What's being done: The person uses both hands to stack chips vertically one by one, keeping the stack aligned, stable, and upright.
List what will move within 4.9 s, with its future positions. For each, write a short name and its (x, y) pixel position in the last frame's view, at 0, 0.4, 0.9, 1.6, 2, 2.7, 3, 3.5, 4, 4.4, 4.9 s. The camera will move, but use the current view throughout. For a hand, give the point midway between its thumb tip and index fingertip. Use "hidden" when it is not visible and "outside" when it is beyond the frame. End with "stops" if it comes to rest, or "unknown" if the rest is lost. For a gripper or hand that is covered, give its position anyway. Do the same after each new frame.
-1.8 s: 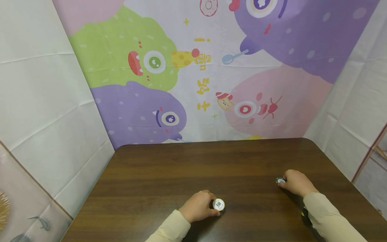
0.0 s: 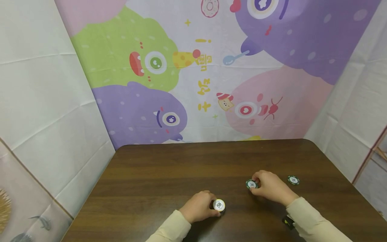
green poker chip: (252, 184) (241, 190) (229, 196) (221, 204) stops
right hand: (247, 182) (237, 186) (225, 194) (218, 201) (216, 202) (216, 201) (216, 201) (216, 200) (230, 185) (251, 175) (272, 171)

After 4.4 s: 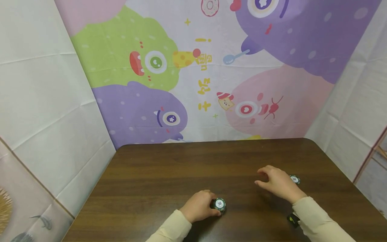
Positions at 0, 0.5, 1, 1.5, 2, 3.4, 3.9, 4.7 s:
green poker chip: (294, 179) (294, 179) (294, 179) (293, 178) (293, 179) (272, 174) (255, 176) (230, 190)
right hand: (251, 175) (272, 171) (284, 171) (287, 175) (287, 178) (267, 173) (249, 174) (226, 188)

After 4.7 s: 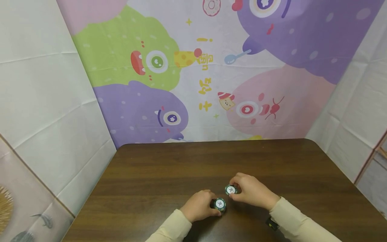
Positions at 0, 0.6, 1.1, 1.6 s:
green poker chip: (231, 190) (221, 199) (220, 202) (219, 202)
right hand: (226, 188) (217, 196) (216, 198) (216, 199)

